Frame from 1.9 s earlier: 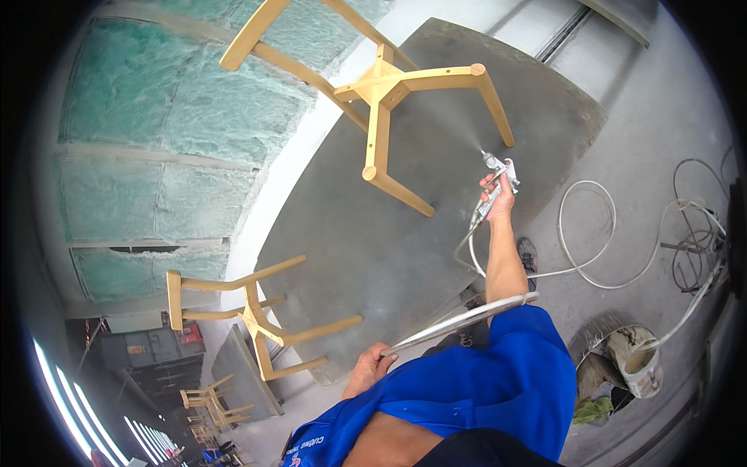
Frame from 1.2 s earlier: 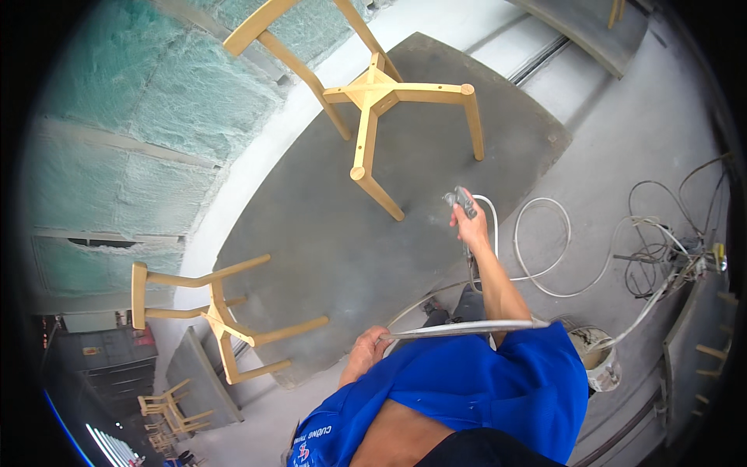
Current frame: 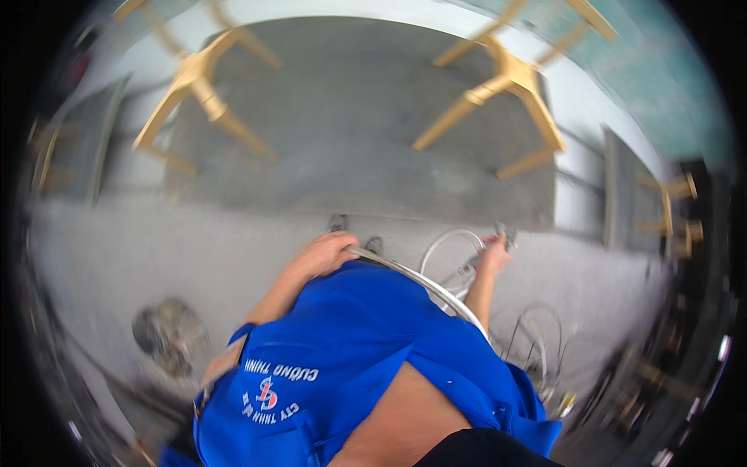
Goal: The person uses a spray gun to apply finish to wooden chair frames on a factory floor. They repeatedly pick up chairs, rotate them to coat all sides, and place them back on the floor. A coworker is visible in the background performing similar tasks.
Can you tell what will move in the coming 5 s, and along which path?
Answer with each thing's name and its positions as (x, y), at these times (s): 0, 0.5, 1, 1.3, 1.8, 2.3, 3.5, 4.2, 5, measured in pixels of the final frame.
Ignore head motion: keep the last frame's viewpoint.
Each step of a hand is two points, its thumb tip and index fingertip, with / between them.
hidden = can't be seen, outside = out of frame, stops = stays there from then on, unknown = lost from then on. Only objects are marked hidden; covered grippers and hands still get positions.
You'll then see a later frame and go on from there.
wooden chair frame: (193, 72) (193, 72) (201, 73) (210, 83) (247, 82) (234, 57) outside outside outside
metal spray gun: (502, 239) (496, 190) (378, 217) (429, 251) (351, 185) (286, 158) (258, 46) (219, 29) (232, 36)
white spray hose: (426, 281) (487, 279) (388, 317) (380, 340) (321, 280) (286, 217) (238, 155) (216, 124) (215, 131)
left hand: (354, 257)/(354, 247) (246, 137)/(234, 125) (237, 87)/(223, 93) (234, 127)/(222, 118) (192, 108)/(203, 85) (200, 145)/(193, 139) (187, 25)/(181, 21) (183, 6)/(191, 7) (186, 1)/(193, 3)
right hand: (501, 233)/(510, 231) (484, 193)/(510, 176) (362, 225)/(394, 204) (413, 243)/(453, 237) (333, 181)/(371, 167) (270, 167)/(297, 141) (248, 47)/(265, 38) (214, 36)/(221, 19) (222, 37)/(237, 27)

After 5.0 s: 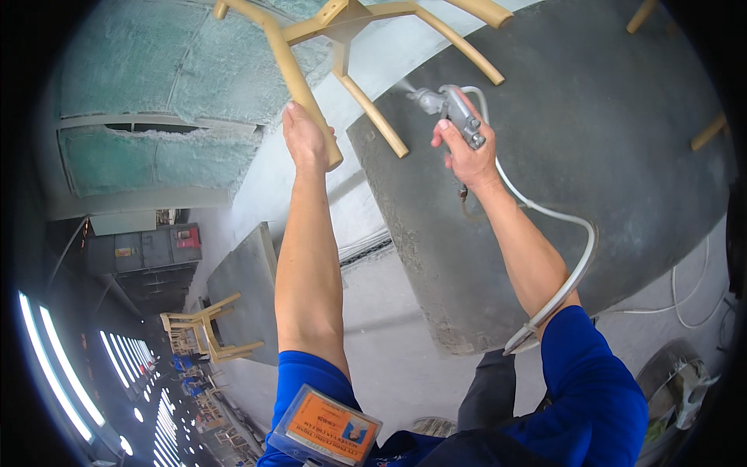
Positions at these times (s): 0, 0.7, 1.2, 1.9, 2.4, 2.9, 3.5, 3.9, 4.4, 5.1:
wooden chair frame: (342, 21) (345, 18) (349, 14) (349, 3) outside outside outside (488, 75) (567, 81) (567, 81)
metal spray gun: (455, 112) (482, 179) (542, 118) hidden outside (200, 14) hidden hidden hidden (682, 60)
white spray hose: (566, 287) (564, 328) (572, 301) (711, 126) hidden (717, 162) (684, 376) hidden hidden hidden
left hand: (292, 105)/(303, 104) (296, 104)/(301, 104) (305, 102)/(303, 102) (359, 144)/(338, 136) (382, 105)/(358, 98) (442, 90)/(408, 80) (490, 174)/(460, 166) (499, 229)/(480, 225) (664, 301)/(662, 296) (704, 345)/(693, 348)
right hand: (440, 122)/(444, 93) (474, 172)/(480, 163) (533, 112)/(544, 106) unknown

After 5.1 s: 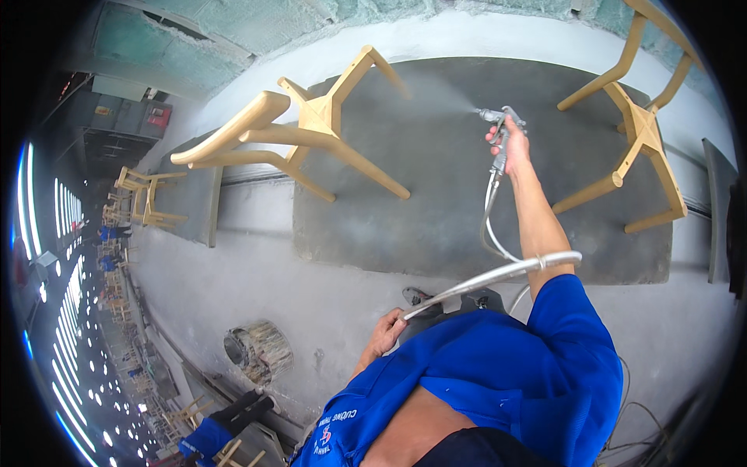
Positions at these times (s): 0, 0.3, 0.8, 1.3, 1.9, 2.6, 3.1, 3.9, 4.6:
metal spray gun: (503, 126) (509, 133) (512, 126) (526, 130) (494, 246) (418, 330) (362, 300) (336, 307) (261, 233)
white spray hose: (496, 276) (494, 289) (499, 304) (497, 309) (440, 332) (353, 356) (313, 326) (298, 315) (275, 289)
left hand: (407, 320)/(407, 322) (404, 329)/(404, 333) (402, 330)/(399, 333) (390, 338)/(392, 341) (352, 335)/(356, 337) (290, 312)/(289, 312) (262, 278)/(262, 282) (249, 266)/(250, 268) (241, 233)/(243, 239)
right hand: (507, 116)/(498, 114) (513, 125)/(506, 119) (519, 114)/(502, 104) (534, 120)/(513, 110) (504, 242)/(494, 228) (421, 345)/(430, 323) (367, 310)/(366, 295) (337, 318)/(345, 302) (258, 241)/(262, 222)

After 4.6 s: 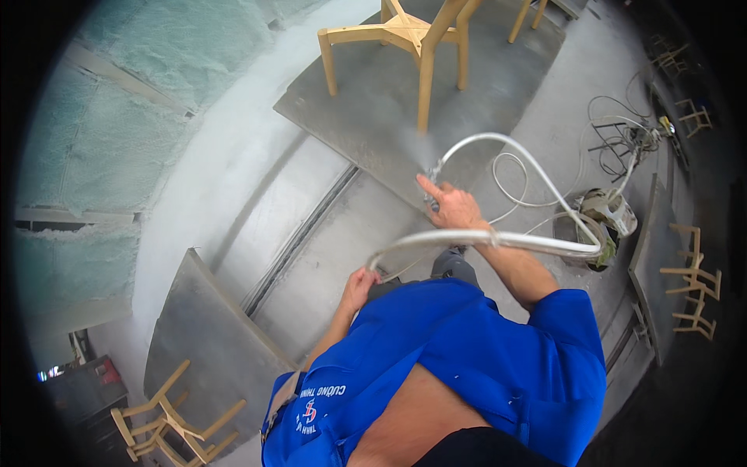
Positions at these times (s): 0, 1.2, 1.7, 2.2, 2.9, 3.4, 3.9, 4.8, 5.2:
wooden chair frame: (409, 32) (409, 32) (409, 32) (409, 32) (406, 31) (392, 50) (395, 100) (448, 30) (448, 30)
metal spray gun: (433, 189) (548, 111) hidden (652, 172) (590, 124) (593, 92) (597, 87) (541, 62) (548, 50)
white spray hose: (490, 237) (540, 298) (600, 261) (695, 324) (616, 77) (637, 76) (639, 78) (574, 155) (582, 150)
left hand: (372, 270)/(377, 279) (397, 277)/(394, 281) (470, 266)/(464, 270) (497, 241)/(494, 233) (328, 49)/(321, 40) (305, 81)/(302, 77) (397, 224)/(392, 229) (549, 169)/(546, 184) (558, 170)/(553, 172)
right hand: (434, 207)/(423, 178) (548, 137)/(543, 88) unknown

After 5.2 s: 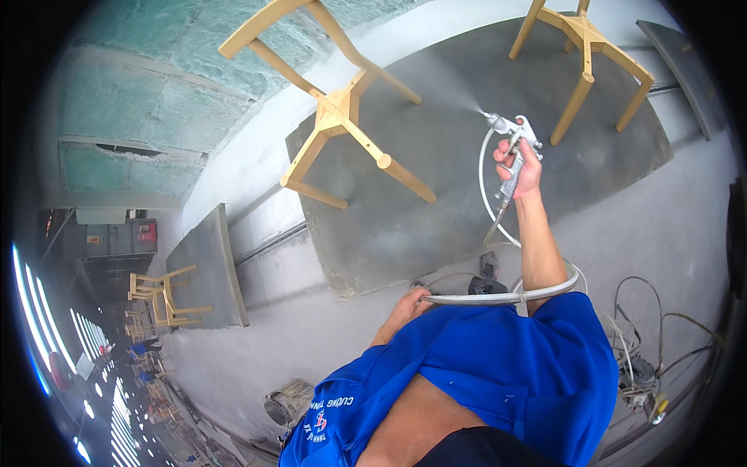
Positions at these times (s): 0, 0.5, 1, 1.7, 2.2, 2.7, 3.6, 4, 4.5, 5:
metal spray gun: (517, 138) (520, 123) (526, 121) (557, 140) (510, 265) (434, 314) (361, 297) (381, 292) (411, 253) (267, 276)
white spray hose: (508, 298) (523, 278) (539, 286) (542, 296) (445, 342) (365, 366) (310, 335) (330, 349) (358, 341) (322, 367)
left hand: (431, 303)/(430, 300) (445, 294)/(441, 291) (449, 303)/(447, 300) (437, 312)/(435, 304) (367, 309)/(369, 304) (311, 329)/(313, 325) (266, 303)/(268, 301) (281, 315)/(283, 311) (287, 333)/(289, 329) (280, 306)/(283, 302)
right hand: (522, 138)/(512, 125) (519, 118)/(508, 112) (527, 113)/(512, 105) (557, 133)/(541, 126) (512, 259)/(510, 254) (435, 311)/(435, 306) (364, 300)/(360, 290) (381, 292)/(380, 281) (407, 247)/(406, 244) (277, 291)/(258, 271)

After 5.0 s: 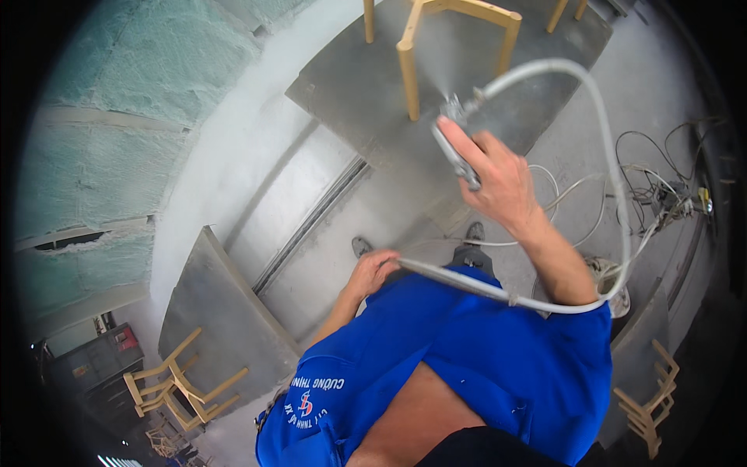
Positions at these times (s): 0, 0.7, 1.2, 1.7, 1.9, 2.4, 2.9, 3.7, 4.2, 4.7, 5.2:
metal spray gun: (455, 138) (359, 94) (338, 64) (350, 27) outside (527, 6) (578, 13) hidden hidden hidden (610, 12)
white spray hose: (508, 297) (426, 314) (435, 255) (457, 261) (512, 271) (640, 230) (598, 142) (620, 82) (586, 61) (622, 132) (622, 138)
left hand: (397, 264)/(396, 257) (322, 269)/(326, 265) (314, 274)/(317, 271) (336, 275)/(338, 269) (360, 263)/(364, 257) (485, 266)/(485, 260) (504, 191)/(503, 188) (544, 134)/(544, 137) (502, 152)/(503, 150) (508, 157)/(508, 152) (565, 158)/(558, 149)
right hand: (466, 167)/(449, 124) (368, 123)/(345, 84) (350, 84)/(328, 58) (363, 52)/(330, 25) (403, 3)/outside (538, 23)/outside (583, 2)/(574, 0) unknown

